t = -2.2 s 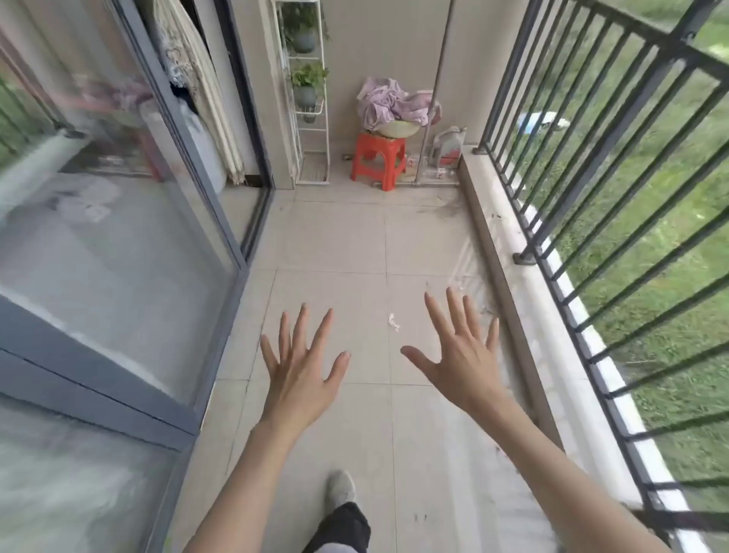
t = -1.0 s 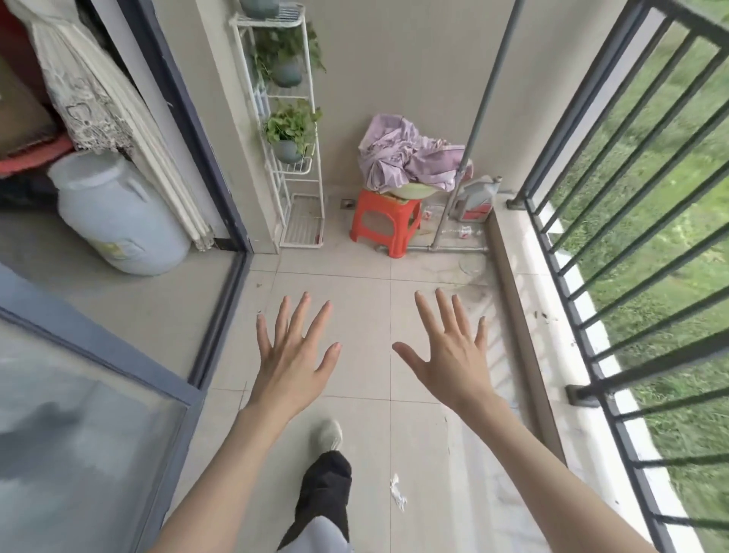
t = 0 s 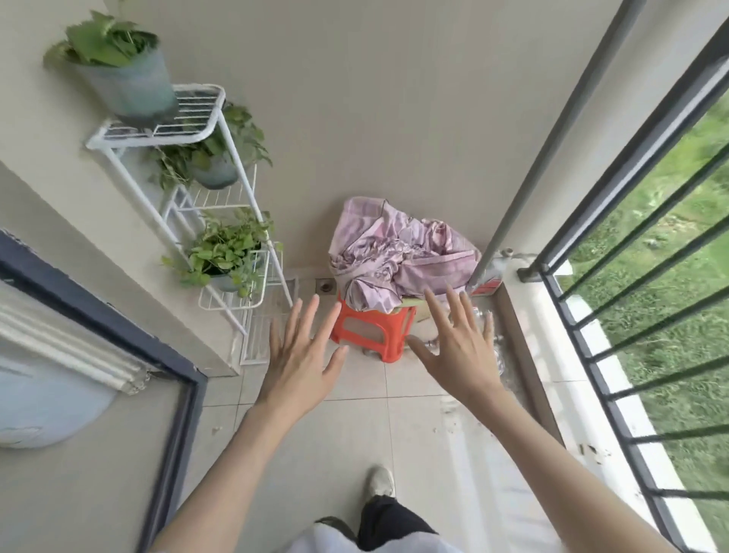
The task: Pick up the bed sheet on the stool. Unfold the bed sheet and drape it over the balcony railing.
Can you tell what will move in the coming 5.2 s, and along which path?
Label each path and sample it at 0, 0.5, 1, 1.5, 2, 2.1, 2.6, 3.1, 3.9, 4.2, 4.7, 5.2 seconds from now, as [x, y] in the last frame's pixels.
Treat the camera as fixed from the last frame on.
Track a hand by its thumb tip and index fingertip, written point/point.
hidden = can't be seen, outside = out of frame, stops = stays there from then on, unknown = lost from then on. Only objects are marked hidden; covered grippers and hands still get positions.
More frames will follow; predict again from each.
pink patterned bed sheet: [396, 253] [396, 253] [396, 253] [397, 253] [401, 238] [401, 243] [399, 249] [399, 242] [407, 204] [418, 169] [474, 29] outside
left hand: [344, 347]/[334, 298] [361, 249]/[356, 226] [367, 253]/[362, 245] [381, 252]/[375, 248] [377, 227]/[381, 217] [378, 227]/[382, 218] [371, 240]/[371, 232] [382, 232]/[372, 232] [412, 172]/[412, 177] [436, 105]/[441, 119] outside outside
right hand: [407, 332]/[428, 285] [403, 237]/[420, 214] [394, 238]/[407, 239] [417, 251]/[409, 268] [430, 237]/[425, 240] [423, 252]/[427, 264] [390, 281]/[395, 274] [401, 257]/[394, 253] [429, 178]/[417, 188] [462, 105]/[444, 110] outside outside

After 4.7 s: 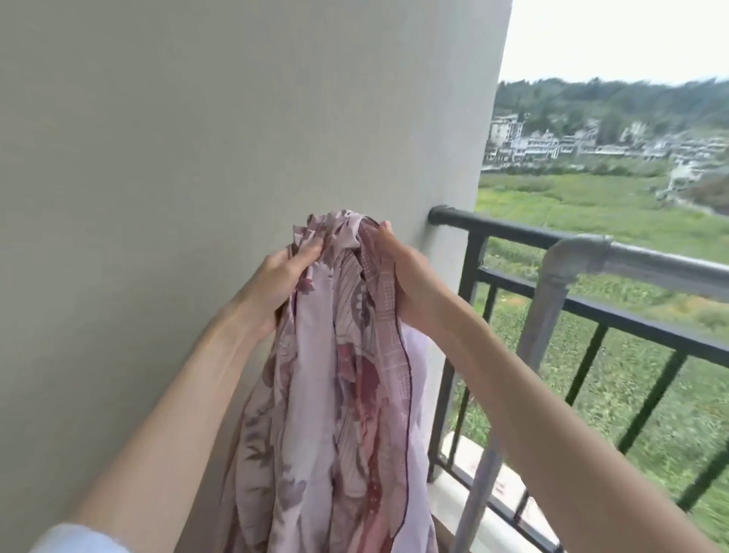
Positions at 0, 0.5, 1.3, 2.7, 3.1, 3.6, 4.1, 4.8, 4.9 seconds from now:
pink patterned bed sheet: [334, 393] [392, 277] [620, 302] outside outside outside hidden hidden hidden
left hand: [327, 241]/[341, 253] [375, 86]/[399, 92] outside/[694, 69] [651, 232]/[656, 223] outside unknown
right hand: [378, 226]/[349, 239] [478, 27]/[431, 88] outside outside outside unknown

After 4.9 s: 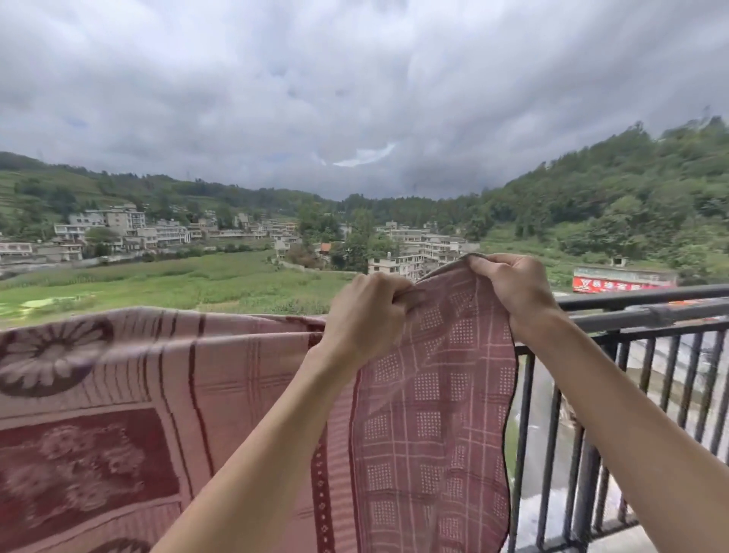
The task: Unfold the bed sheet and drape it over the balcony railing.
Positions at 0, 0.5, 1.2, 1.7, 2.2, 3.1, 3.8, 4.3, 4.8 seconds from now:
pink patterned bed sheet: [256, 428] [473, 397] [595, 348] [668, 338] [719, 329] outside [359, 487] stops
left hand: [426, 292]/[412, 312] [598, 272]/[582, 294] [685, 242]/[662, 257] outside/[717, 264] outside outside [719, 357]/[709, 337] [568, 446]/[521, 408] outside/[125, 509]
right hand: [459, 257]/[459, 267] [628, 244]/[638, 249] [723, 231]/[725, 231] outside outside outside outside/[717, 331] [591, 415]/[540, 368] [244, 495]/[216, 427]

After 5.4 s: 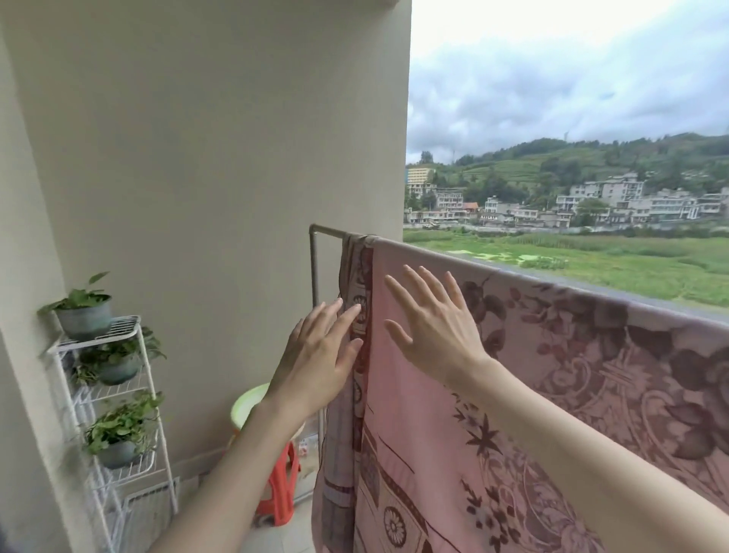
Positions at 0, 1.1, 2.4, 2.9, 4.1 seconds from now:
pink patterned bed sheet: [507, 416] [422, 326] [360, 295] [364, 287] [463, 385]
left hand: [359, 335]/[357, 298] [350, 264]/[357, 258] [300, 206]/[303, 210] [302, 203]/[307, 206] [334, 345]/[337, 349]
right hand: [384, 316]/[387, 268] [383, 256]/[393, 248] [338, 235]/[351, 227] [330, 205]/[338, 209] [342, 409]/[368, 385]

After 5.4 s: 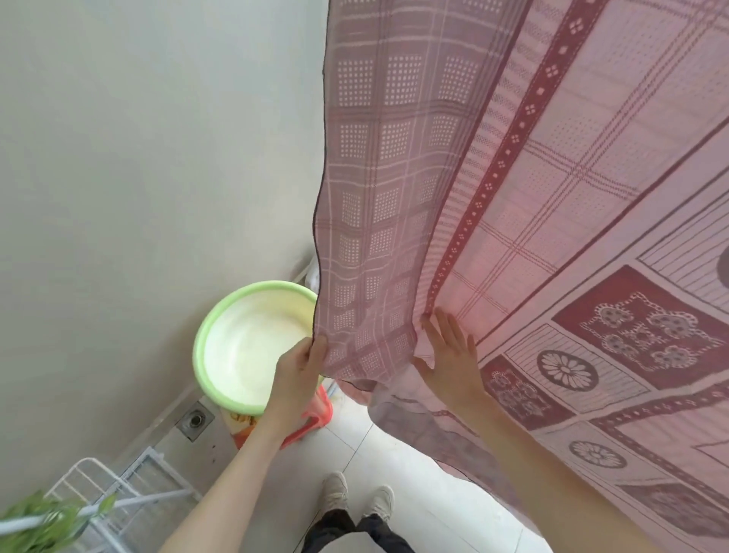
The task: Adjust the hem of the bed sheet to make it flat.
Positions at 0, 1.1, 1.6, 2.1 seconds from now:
pink patterned bed sheet: [530, 239] [507, 244] [544, 247] [544, 247]
left hand: [328, 333]/[313, 362] [320, 335]/[314, 338] [304, 309]/[291, 297] [337, 411]/[340, 410]
right hand: [411, 351]/[422, 310] [397, 350]/[405, 313] [431, 355]/[451, 320] [417, 427]/[420, 426]

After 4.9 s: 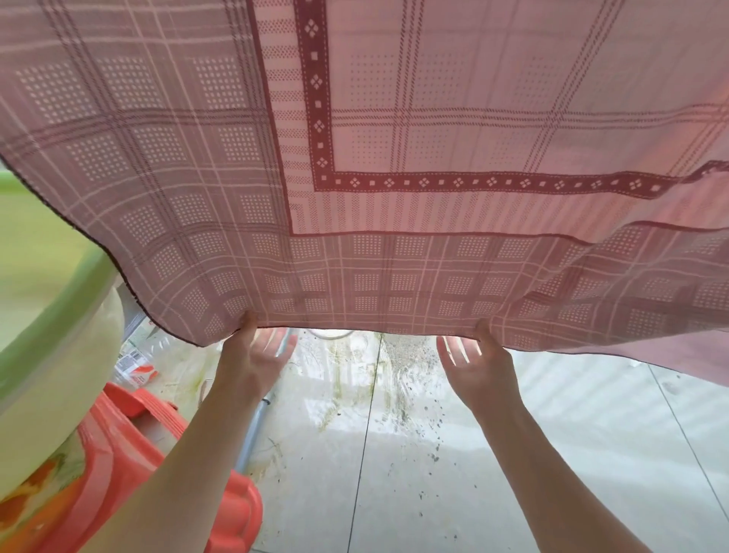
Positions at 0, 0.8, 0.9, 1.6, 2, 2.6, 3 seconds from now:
pink patterned bed sheet: [387, 177] [385, 182] [383, 184] [408, 189] [430, 176] [671, 247] outside
left hand: [262, 306]/[267, 302] [231, 307]/[244, 298] [232, 320]/[237, 312] [184, 297]/[184, 290] [225, 326]/[231, 323] [548, 384]/[551, 379] [597, 365]/[594, 370]
right hand: [469, 319]/[472, 313] [505, 314]/[506, 315] [507, 313]/[507, 315] [472, 350]/[472, 339] [472, 349]/[468, 343] outside outside

